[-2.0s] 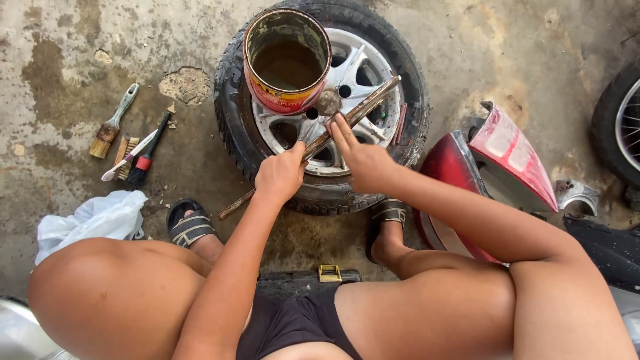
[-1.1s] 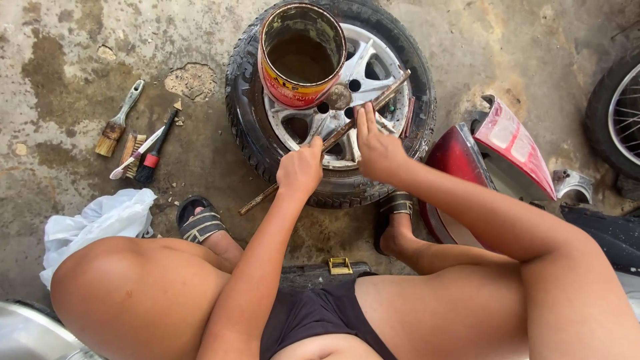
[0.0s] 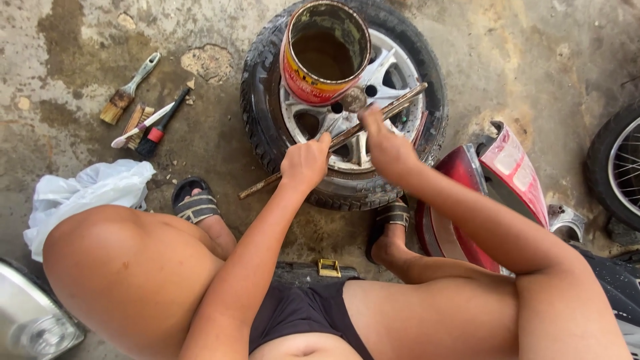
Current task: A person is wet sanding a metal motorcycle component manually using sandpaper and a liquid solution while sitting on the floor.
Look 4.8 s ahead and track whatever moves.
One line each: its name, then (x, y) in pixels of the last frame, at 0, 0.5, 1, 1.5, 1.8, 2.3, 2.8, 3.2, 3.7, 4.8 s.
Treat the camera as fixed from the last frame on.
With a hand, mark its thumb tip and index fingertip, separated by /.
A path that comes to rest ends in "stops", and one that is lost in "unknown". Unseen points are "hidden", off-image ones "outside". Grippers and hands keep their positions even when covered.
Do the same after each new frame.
small piece of sandpaper: (368, 111) (358, 121) (354, 122) (345, 125) (338, 129) (341, 127) (348, 117) (365, 106) (339, 130) (360, 112)
right hand: (384, 137)/(367, 108) (378, 151)/(360, 120) (375, 156)/(360, 122) (366, 158)/(344, 128) (363, 165)/(337, 133) (363, 148)/(339, 128) (362, 139)/(340, 112) (375, 132)/(364, 103) (364, 160)/(339, 130) (356, 137)/(357, 110)

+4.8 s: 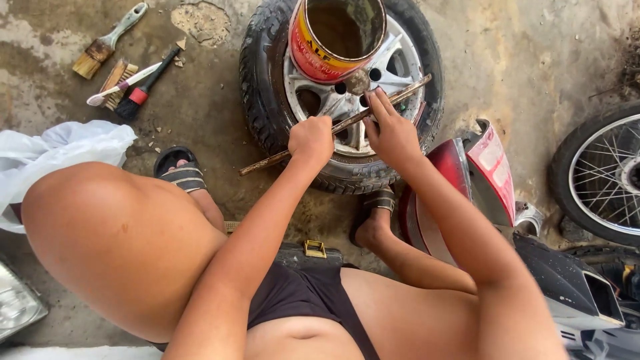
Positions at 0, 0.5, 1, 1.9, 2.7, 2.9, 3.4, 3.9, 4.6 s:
small piece of sandpaper: (373, 95) (357, 106) (345, 110) (345, 112) (371, 96) (387, 89) (350, 115) (340, 116) (377, 91)
right hand: (365, 120)/(370, 93) (355, 130)/(352, 105) (337, 141)/(340, 111) (336, 143)/(340, 115) (358, 118)/(363, 92) (378, 111)/(380, 87) (348, 139)/(345, 115) (345, 139)/(336, 117) (381, 112)/(372, 94)

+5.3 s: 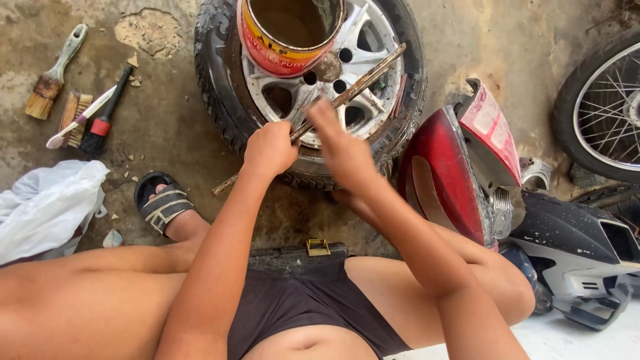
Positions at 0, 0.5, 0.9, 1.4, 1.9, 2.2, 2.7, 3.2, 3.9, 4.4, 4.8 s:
long rusty metal chain cover: (310, 121) (312, 118) (313, 119) (316, 117) (324, 118) (325, 115) (325, 116) (322, 116) (321, 117) (319, 112) (317, 112)
small piece of sandpaper: (316, 106) (338, 89) (315, 109) (319, 108) (336, 103) (332, 103) (341, 98) (334, 101) (335, 97) (320, 107) (303, 117)
left hand: (296, 142)/(286, 144) (295, 139)/(285, 144) (298, 142)/(287, 141) (300, 140)/(288, 138) (302, 140)/(295, 140) (303, 138)/(295, 139) (302, 139)/(295, 139) (302, 138)/(296, 138) (303, 141)/(294, 135) (300, 135)/(280, 94) (295, 140)/(272, 77)
right hand: (322, 131)/(308, 105) (336, 109)/(334, 83) (328, 133)/(316, 106) (321, 140)/(321, 111) (334, 140)/(341, 103) (329, 136)/(339, 104) (337, 125)/(347, 98) (333, 121)/(338, 102) (331, 119)/(328, 91) (320, 133)/(309, 100) (323, 136)/(294, 121)

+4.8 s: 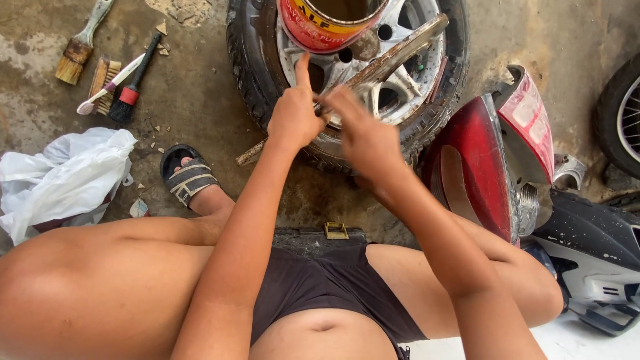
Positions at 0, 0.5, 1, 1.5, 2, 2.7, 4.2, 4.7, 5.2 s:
long rusty metal chain cover: (344, 91) (347, 97) (342, 91) (344, 89) (349, 88) (349, 84) (352, 83) (356, 80) (359, 77)
small piece of sandpaper: (332, 94) (358, 79) (349, 73) (342, 82) (314, 102) (342, 71) (309, 100) (311, 98) (357, 57)
left hand: (319, 119)/(301, 50) (314, 133)/(315, 108) (305, 125)/(296, 130) (306, 126)/(299, 132) (300, 133)/(302, 125) (297, 133)/(297, 131) (304, 132)/(299, 141) (308, 131)/(304, 137) (309, 128)/(306, 136)
right hand: (350, 116)/(323, 97) (355, 107)/(355, 80) (347, 94)/(342, 70) (342, 101)/(335, 79) (325, 124)/(314, 104) (343, 96)/(340, 72) (324, 118)/(307, 105) (321, 121)/(304, 100) (358, 79)/(353, 54)

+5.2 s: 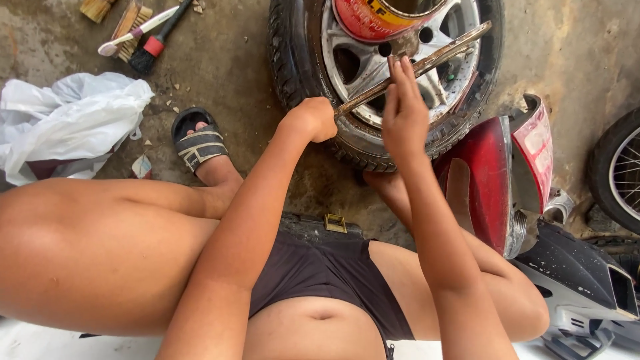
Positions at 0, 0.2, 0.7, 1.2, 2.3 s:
long rusty metal chain cover: (388, 83) (386, 85) (383, 88) (382, 91) (393, 123)
small piece of sandpaper: (398, 62) (357, 88) (344, 98) (424, 58) (343, 113)
left hand: (327, 123)/(322, 131) (329, 125)/(322, 131) (328, 127)/(322, 128) (324, 133)/(320, 130) (315, 156)/(297, 151)
right hand: (393, 84)/(395, 58) (371, 113)/(356, 88) (346, 127)/(338, 97) (423, 78)/(422, 57) (337, 145)/(343, 116)

